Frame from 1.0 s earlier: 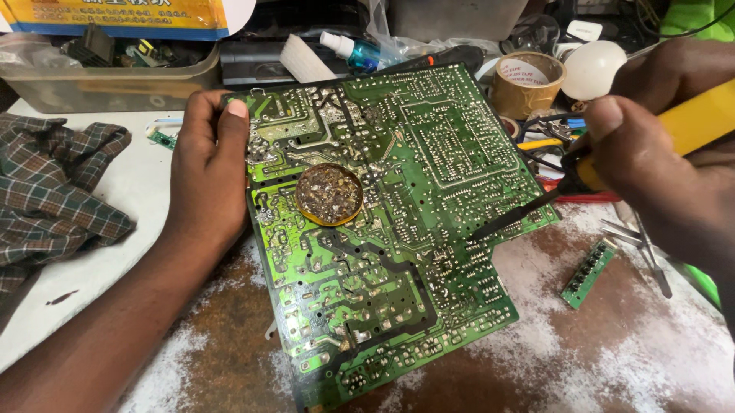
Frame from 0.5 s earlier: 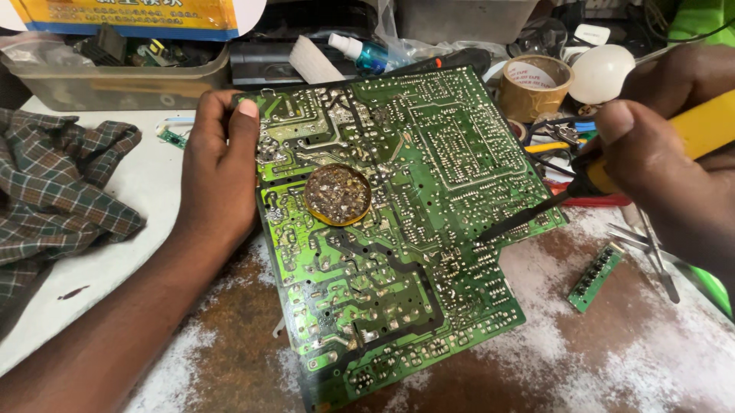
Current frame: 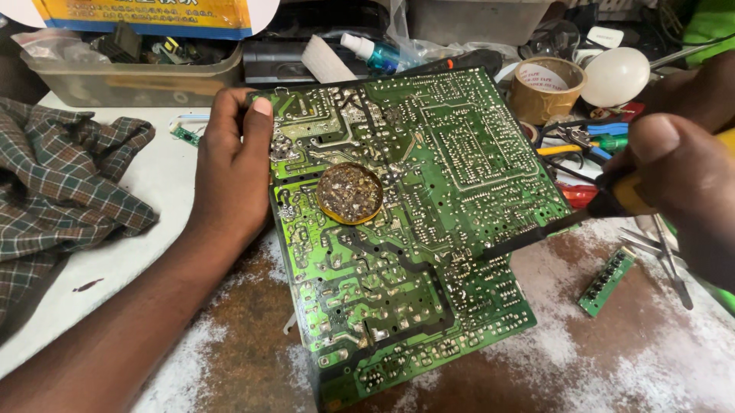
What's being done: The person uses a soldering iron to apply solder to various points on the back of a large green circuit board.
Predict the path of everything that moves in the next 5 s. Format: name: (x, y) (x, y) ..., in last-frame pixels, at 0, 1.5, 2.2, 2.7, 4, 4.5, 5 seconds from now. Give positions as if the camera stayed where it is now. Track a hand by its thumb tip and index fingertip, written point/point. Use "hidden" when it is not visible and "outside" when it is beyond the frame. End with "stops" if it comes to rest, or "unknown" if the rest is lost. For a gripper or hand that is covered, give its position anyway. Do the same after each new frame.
yellow-handled soldering iron: (643, 188) (651, 181) (652, 183) (558, 173) (560, 188) (622, 151) (711, 130)
right hand: (639, 148)/(620, 148) (596, 145)/(624, 180) (590, 153)/(625, 183) (510, 193)/(523, 142) (507, 206)/(530, 157) (574, 164)/(586, 137) (701, 154)/(683, 145)

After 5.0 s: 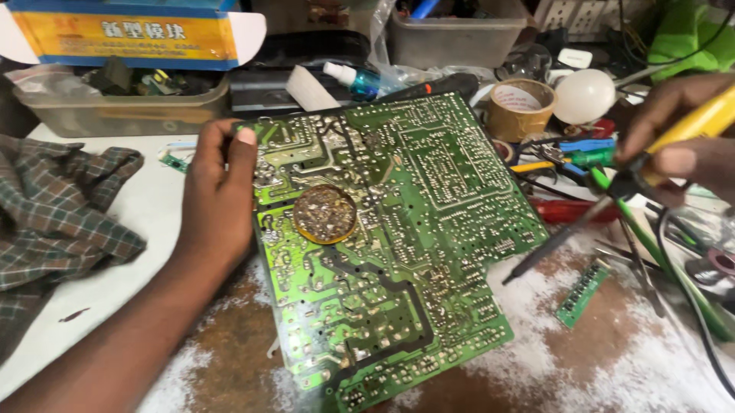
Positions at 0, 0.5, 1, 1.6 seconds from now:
yellow-handled soldering iron: (668, 145) (644, 151) (647, 159) (671, 192)
right hand: (661, 168)/(645, 159) (624, 168)/(611, 158) (633, 181)/(617, 160) (644, 210)/(629, 187)

